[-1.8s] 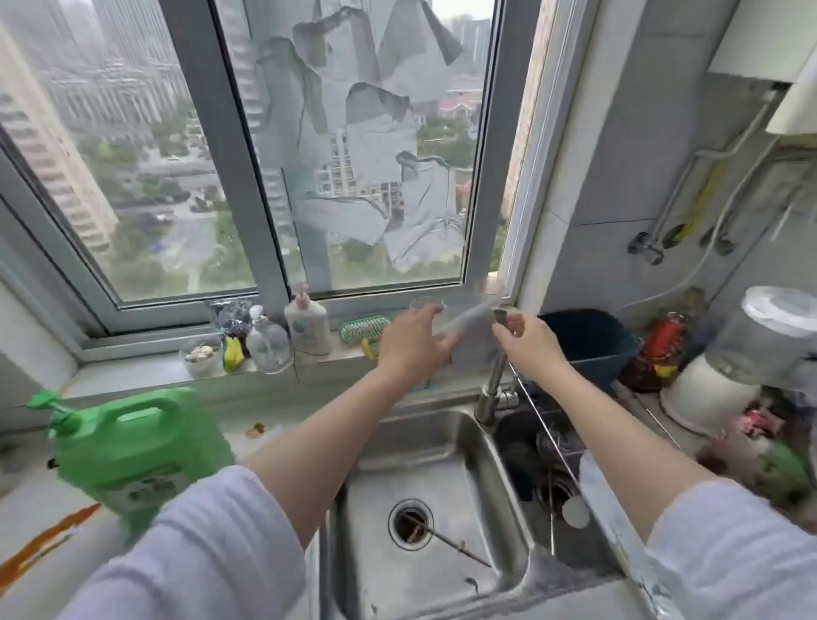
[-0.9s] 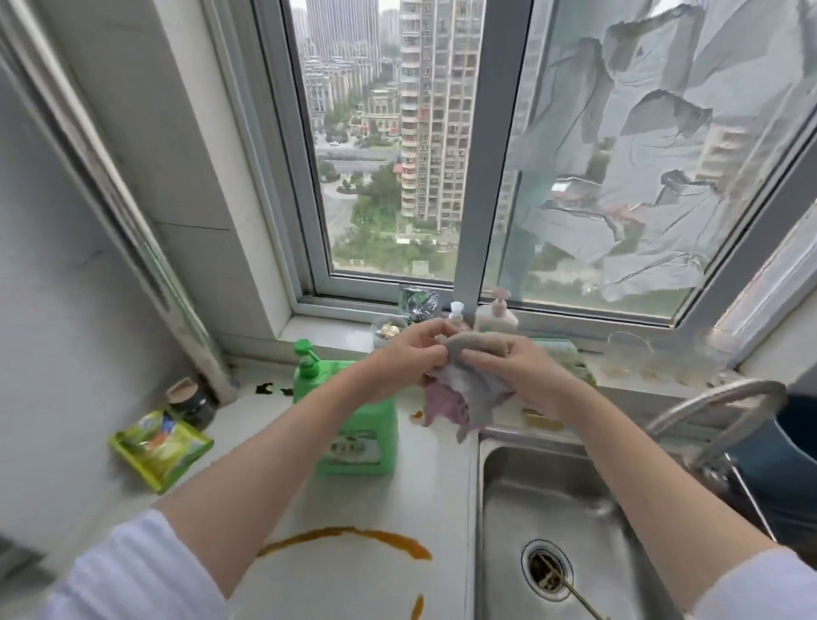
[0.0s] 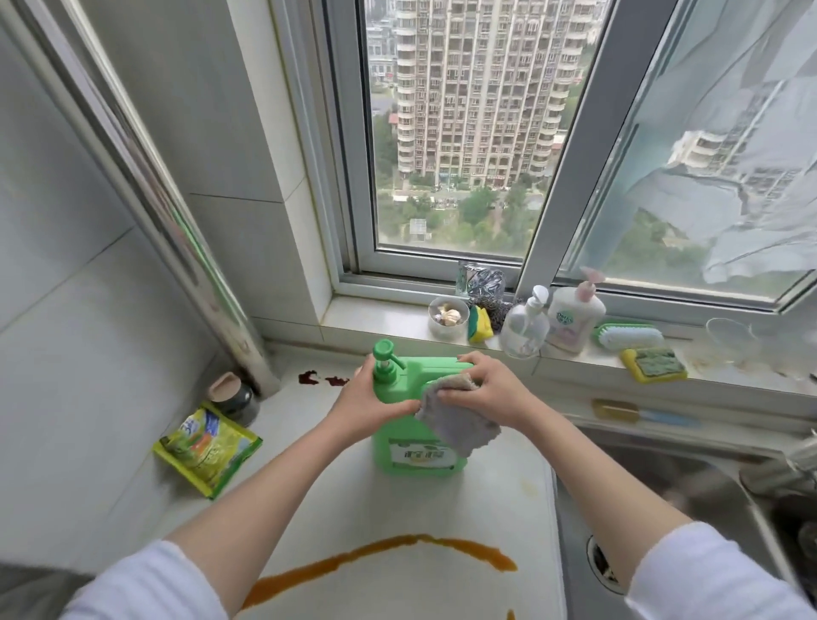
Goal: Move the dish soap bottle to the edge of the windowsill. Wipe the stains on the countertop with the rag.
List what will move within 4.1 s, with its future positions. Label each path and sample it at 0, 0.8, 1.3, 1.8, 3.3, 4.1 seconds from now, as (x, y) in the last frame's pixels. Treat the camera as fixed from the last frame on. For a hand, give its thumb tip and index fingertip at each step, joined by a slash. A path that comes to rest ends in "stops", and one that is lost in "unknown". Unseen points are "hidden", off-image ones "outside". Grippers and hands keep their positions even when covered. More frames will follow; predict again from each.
green dish soap bottle: (416, 422) (373, 301) (363, 275) (361, 273) (365, 267) (365, 267)
gray rag: (457, 414) (407, 273) (381, 246) (413, 256) (342, 373) (315, 380)
left hand: (421, 404)/(398, 365) (379, 254)/(347, 229) (361, 230)/(331, 210) (338, 242)/(302, 215) (285, 412)/(301, 404) (271, 422)/(302, 400)
right hand: (436, 398)/(446, 399) (393, 240)/(394, 241) (374, 219)/(378, 223) (420, 237)/(421, 248) (343, 377)/(341, 382) (324, 383)/(309, 386)

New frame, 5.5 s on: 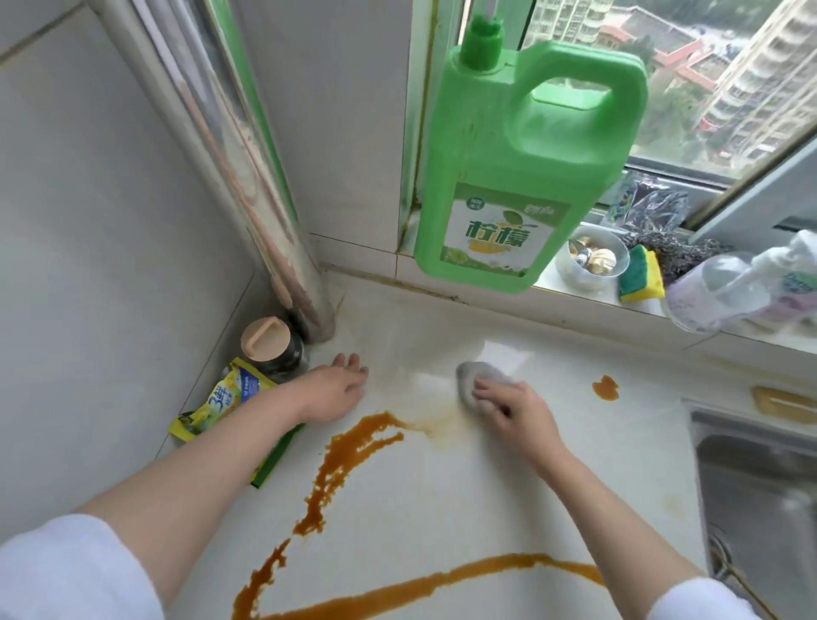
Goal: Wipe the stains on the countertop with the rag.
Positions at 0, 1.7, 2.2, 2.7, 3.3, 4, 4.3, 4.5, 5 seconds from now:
gray rag: (479, 385) (518, 363) (590, 389) (633, 396) (568, 417) (588, 434) (660, 425) (611, 520) (662, 536)
left hand: (359, 383)/(365, 362) (362, 375)/(362, 363) (376, 368)/(371, 373) (480, 419)/(484, 361) (480, 415)/(487, 357) (482, 416)/(487, 356) (481, 416)/(488, 356) (480, 416)/(487, 355) (505, 430)/(524, 406)
right hand: (486, 408)/(471, 391) (527, 393)/(511, 372) (584, 419)/(574, 394) (622, 428)/(612, 394) (588, 429)/(561, 421) (591, 470)/(566, 443) (659, 456)/(639, 425) (640, 553)/(603, 535) (682, 568)/(647, 542)

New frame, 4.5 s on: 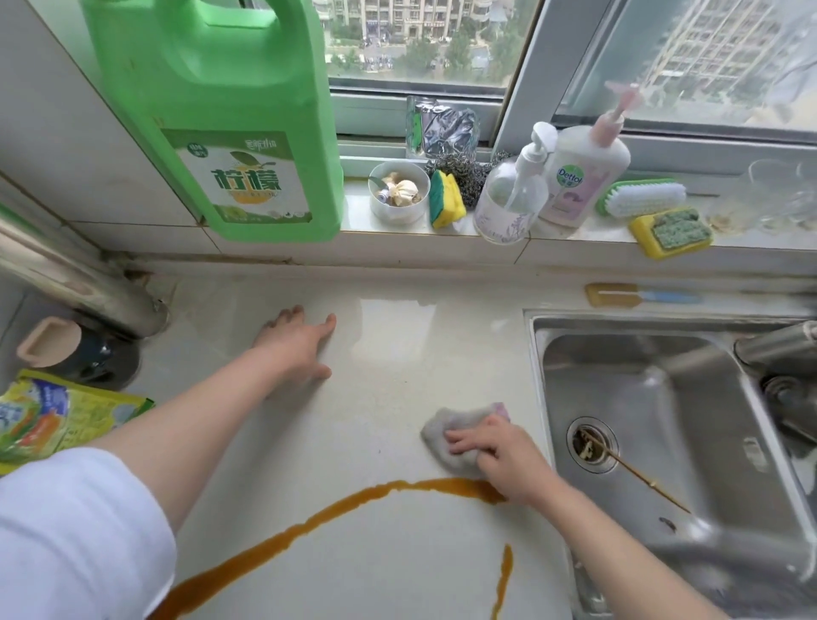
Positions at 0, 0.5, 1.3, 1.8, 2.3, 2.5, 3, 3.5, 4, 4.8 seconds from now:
gray rag: (457, 435) (504, 436) (465, 523) (442, 459) (461, 390) (313, 467) (255, 494) (282, 439) (287, 386) (236, 469)
left hand: (327, 371)/(331, 311) (348, 378)/(369, 351) (364, 411)/(389, 367) (325, 394)/(361, 368) (271, 350)/(299, 334) (270, 351)/(297, 338) (237, 350)/(292, 339) (201, 342)/(248, 326) (193, 355)/(237, 332) (190, 361)/(219, 345)
right hand: (482, 456)/(451, 450) (521, 460)/(493, 445) (497, 545)/(464, 536) (469, 480)/(441, 468) (467, 415)/(454, 394) (331, 500)/(302, 485) (284, 523)/(253, 517) (303, 450)/(279, 451) (301, 403)/(280, 394) (256, 475)/(234, 482)

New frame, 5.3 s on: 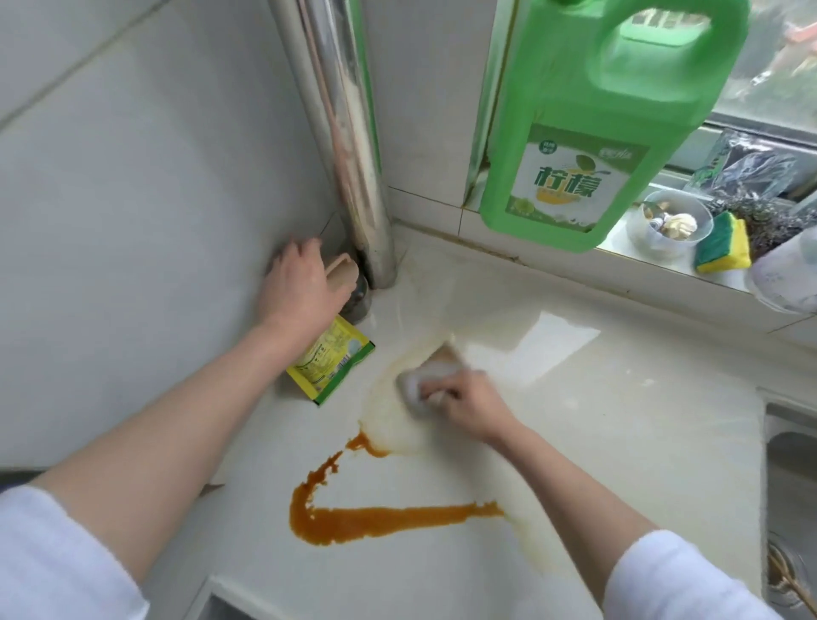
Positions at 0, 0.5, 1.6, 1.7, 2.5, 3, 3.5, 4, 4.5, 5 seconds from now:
gray rag: (429, 381) (439, 284) (384, 365) (374, 380) (311, 370) (310, 451) (338, 462) (327, 476) (342, 498) (320, 509)
small dark jar with peach lid: (349, 286) (351, 288) (441, 282) stops
yellow-green seasoning packet: (327, 357) (327, 357) (327, 357) (327, 357) (317, 285) (342, 296) (344, 290) (326, 297) stops
left hand: (348, 283)/(316, 252) (348, 301)/(330, 267) (323, 322)/(322, 303) (304, 338)/(314, 305) (290, 270)/(310, 262) (327, 266)/(332, 264) (313, 303)/(331, 292) (322, 377)/(359, 369) (317, 379)/(358, 375) (325, 393)/(359, 373)
right hand: (447, 400)/(420, 395) (439, 301)/(424, 290) (389, 402)/(364, 387) (393, 398)/(366, 397) (316, 409)/(293, 411) (328, 469)/(305, 478) (363, 485)/(334, 485) (347, 499)/(323, 494) (363, 512)/(336, 509) (336, 529)/(317, 530)

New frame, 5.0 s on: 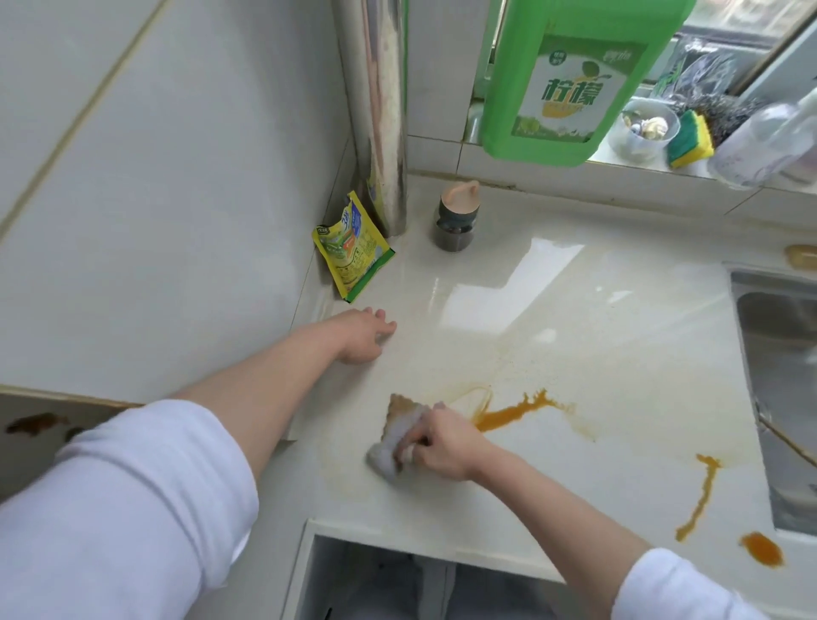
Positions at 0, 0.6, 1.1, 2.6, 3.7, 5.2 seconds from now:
gray rag: (397, 437) (442, 370) (441, 402) (453, 444) (616, 472) (697, 517)
left hand: (369, 339)/(394, 318) (390, 343)/(395, 317) (399, 370)/(407, 324) (401, 375)/(417, 315) (507, 412)/(511, 363) (576, 429)/(574, 370)
right hand: (417, 449)/(398, 456) (436, 407)/(415, 381) (436, 440)/(414, 417) (478, 478)/(450, 476) (627, 499)/(601, 490) (723, 551)/(688, 541)

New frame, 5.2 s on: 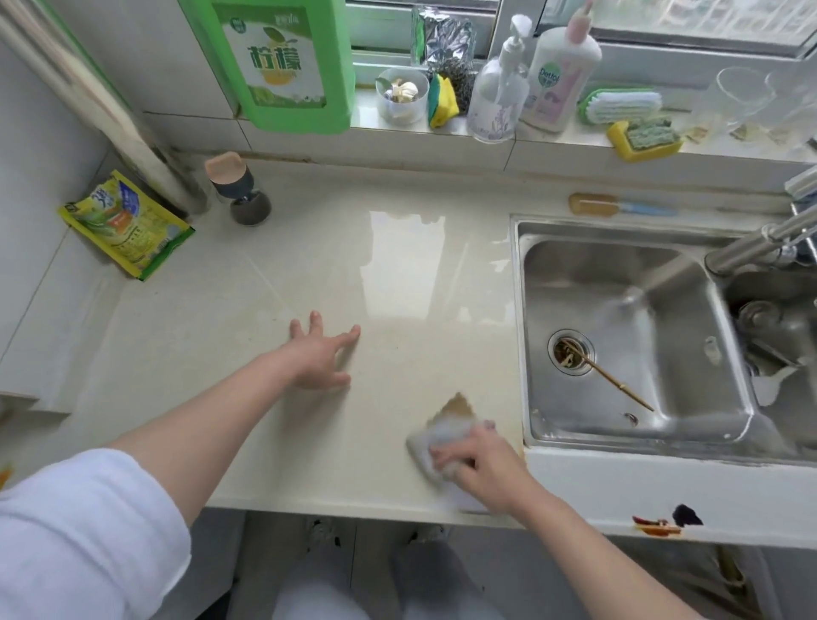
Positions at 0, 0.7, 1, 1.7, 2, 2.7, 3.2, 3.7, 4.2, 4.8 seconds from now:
gray rag: (443, 441) (465, 375) (424, 414) (399, 383) (479, 433) (489, 488) (559, 496) (629, 484) (676, 499) (708, 480)
left hand: (349, 376)/(355, 324) (349, 386)/(356, 325) (318, 363)/(355, 323) (315, 352)/(353, 320) (325, 361)/(354, 322) (464, 431)/(460, 372) (462, 440)/(460, 370) (509, 433)/(494, 370) stops
right hand: (461, 468)/(432, 463) (469, 403)/(445, 386) (444, 431)/(421, 431) (394, 423)/(372, 396) (491, 457)/(465, 444) (509, 521)/(479, 518) (577, 526)/(560, 535) (655, 514)/(627, 504) (661, 530)/(639, 498) (678, 491)/(663, 464)

